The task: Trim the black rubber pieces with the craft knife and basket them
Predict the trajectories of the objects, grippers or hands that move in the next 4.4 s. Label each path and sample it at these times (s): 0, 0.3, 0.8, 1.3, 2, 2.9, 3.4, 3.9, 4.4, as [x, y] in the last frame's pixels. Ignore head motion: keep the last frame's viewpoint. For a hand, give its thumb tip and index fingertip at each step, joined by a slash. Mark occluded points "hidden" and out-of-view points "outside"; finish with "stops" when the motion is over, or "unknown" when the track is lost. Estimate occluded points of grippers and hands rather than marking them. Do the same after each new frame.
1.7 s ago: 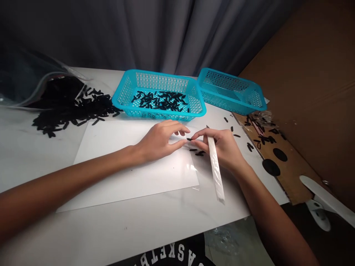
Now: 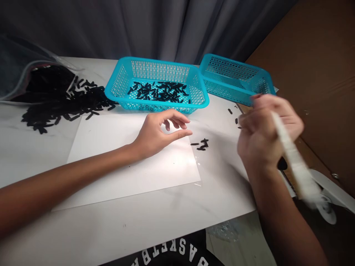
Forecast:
craft knife with white wrapped handle: [294, 157] [294, 154] [243, 158] [238, 164] [237, 166] [235, 164] [233, 163] [213, 159] [244, 156]
small black rubber piece: [195, 144] [195, 144] [195, 147] [195, 133] [196, 132] [195, 134] [196, 135] hidden hidden
small black rubber piece: hidden hidden hidden hidden [205, 143] [205, 143] [205, 143] [204, 142] [195, 132]
left hand: [193, 134]/[189, 126] [193, 148]/[193, 144] [192, 147]/[194, 145] [193, 135]/[194, 133] [194, 134]/[191, 132] [194, 137]/[191, 135] [196, 137]/[192, 135] [168, 95]/[161, 85] [194, 134]/[193, 133]
right hand: [248, 103]/[244, 111] [240, 100]/[231, 112] [198, 128]/[203, 133] [196, 137]/[196, 133] [198, 135]/[199, 132] [196, 137]/[199, 133] [196, 136]/[200, 133] [203, 144]/[205, 146] [198, 130]/[198, 137]

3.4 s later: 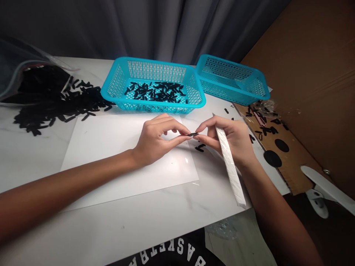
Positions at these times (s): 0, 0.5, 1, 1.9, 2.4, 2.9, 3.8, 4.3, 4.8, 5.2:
craft knife with white wrapped handle: [230, 162] [211, 158] [240, 154] [242, 166] [245, 166] [239, 169] [237, 170] [236, 168] [241, 164] [238, 165]
small black rubber piece: [202, 143] [202, 141] [192, 131] [193, 129] [193, 130] [193, 131] [191, 132] [193, 129] stops
left hand: [193, 136]/[189, 135] [164, 95]/[158, 86] [191, 134]/[190, 133] [190, 129]/[187, 128] [188, 129]/[187, 130] [189, 130]/[187, 130] [192, 134]/[187, 131] [187, 127]/[189, 129] [188, 132]/[190, 130] [188, 131]/[191, 130]
right hand: [193, 136]/[197, 133] [200, 144]/[202, 145] [194, 129]/[195, 136] [194, 135]/[195, 133] [195, 134]/[195, 134] [194, 136]/[195, 133] [194, 135]/[196, 134] [196, 134]/[199, 131] [196, 130]/[196, 128] [196, 131]/[196, 129]

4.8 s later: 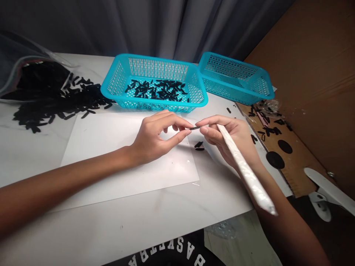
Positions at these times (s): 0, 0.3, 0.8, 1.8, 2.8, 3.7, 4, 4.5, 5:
craft knife with white wrapped handle: [243, 166] [241, 166] [224, 157] [203, 159] [202, 158] [201, 153] [203, 154] [204, 157] [203, 155]
small black rubber piece: [199, 144] [199, 144] [199, 144] [188, 135] [188, 130] [191, 126] [191, 125] [189, 128] [189, 129]
small black rubber piece: hidden hidden hidden hidden hidden [179, 126] [182, 131] [181, 138] [181, 138]
left hand: [190, 131]/[191, 129] [189, 130]/[192, 129] [164, 88]/[158, 85] [190, 138]/[191, 136] [187, 130]/[187, 130] [180, 129]/[188, 123] [184, 131]/[184, 132] [185, 133]/[186, 123] [187, 132]/[186, 129]
right hand: [198, 130]/[198, 128] [197, 131]/[198, 129] [203, 149]/[202, 139] [187, 140]/[186, 138] [187, 133]/[188, 136] [194, 128]/[191, 129] [194, 128]/[191, 130] [193, 130]/[189, 132] [192, 129]/[191, 127]

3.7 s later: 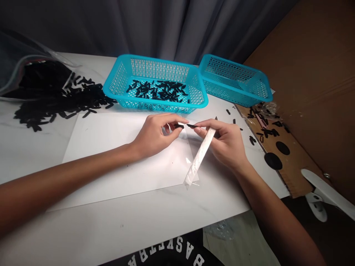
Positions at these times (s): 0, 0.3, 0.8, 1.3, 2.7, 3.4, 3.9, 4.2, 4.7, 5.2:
craft knife with white wrapped handle: [201, 153] [203, 155] [204, 158] [203, 155] [192, 157] [210, 161] [208, 158] [209, 158] [222, 152] [231, 162]
small black rubber piece: [180, 126] [182, 132] [182, 139] [182, 139] [182, 141] [190, 129] [191, 129] [192, 130] [205, 118] hidden
small black rubber piece: hidden [176, 148] [176, 148] [176, 148] [176, 148] [176, 148] [176, 148] [176, 148] [176, 148] [185, 140]
left hand: [181, 129]/[189, 124] [184, 132]/[184, 133] [186, 133]/[187, 123] [187, 132]/[186, 130] [161, 86]/[162, 87] [188, 130]/[186, 130] [190, 130]/[186, 131] [190, 130]/[187, 132] [187, 133]/[186, 121] [181, 139]/[183, 141]
right hand: [194, 129]/[191, 129] [194, 129]/[192, 130] [193, 130]/[190, 133] [193, 130]/[191, 128] [184, 142]/[181, 140] [194, 131]/[193, 132] [194, 132]/[195, 130] [195, 132]/[196, 130] [212, 119]/[216, 117] [202, 126]/[204, 127]

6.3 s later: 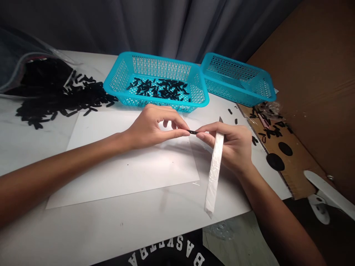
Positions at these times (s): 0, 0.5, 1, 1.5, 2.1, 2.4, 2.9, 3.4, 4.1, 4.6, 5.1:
craft knife with white wrapped handle: [215, 167] [222, 173] [225, 173] [257, 117] [237, 122] [234, 126] [251, 154] [258, 165] [264, 168] [272, 165] [276, 166]
small black rubber piece: hidden hidden hidden [209, 130] [193, 132] [185, 133] [193, 128] [193, 127] [197, 126] stops
left hand: [191, 133]/[187, 132] [192, 132]/[187, 136] [191, 131]/[187, 138] [166, 91]/[169, 73] [186, 141]/[191, 139] [179, 131]/[183, 133] [195, 131]/[192, 131] [195, 131]/[193, 128] [197, 127]/[195, 128] [198, 130]/[196, 132] [193, 122]/[195, 130]
right hand: [194, 135]/[195, 136] [196, 135]/[197, 139] [196, 135]/[196, 140] [220, 107]/[212, 118] [205, 113]/[187, 128] [198, 119]/[184, 124] [196, 127]/[191, 128] [196, 129]/[196, 127] [200, 128]/[199, 127] [204, 126]/[201, 131] [203, 125]/[199, 134]

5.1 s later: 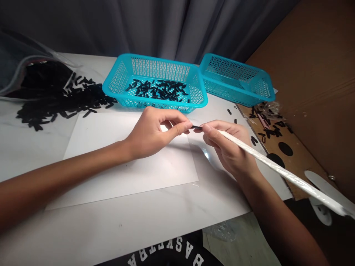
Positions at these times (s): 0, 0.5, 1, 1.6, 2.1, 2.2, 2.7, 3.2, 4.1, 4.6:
craft knife with white wrapped handle: [275, 167] [261, 135] [244, 155] [245, 157] [239, 158] [241, 158] [252, 162] [273, 161] stops
small black rubber piece: hidden hidden [194, 132] [189, 137] [191, 129] [191, 130] [194, 128] stops
left hand: [191, 123]/[193, 131] [163, 82]/[163, 90] [190, 134]/[188, 133] [187, 134]/[186, 134] [187, 130]/[187, 129] [188, 129]/[187, 129] [192, 127]/[189, 129] [192, 127]/[189, 129] [191, 126]/[188, 132] [190, 124]/[186, 131]
right hand: [202, 125]/[198, 134] [202, 125]/[196, 119] [193, 132]/[187, 125] [191, 136]/[185, 127] [193, 133]/[192, 133] [195, 131]/[193, 133] [198, 128]/[196, 135] [199, 124]/[195, 135] [200, 126]/[196, 137] [199, 126]/[193, 139]

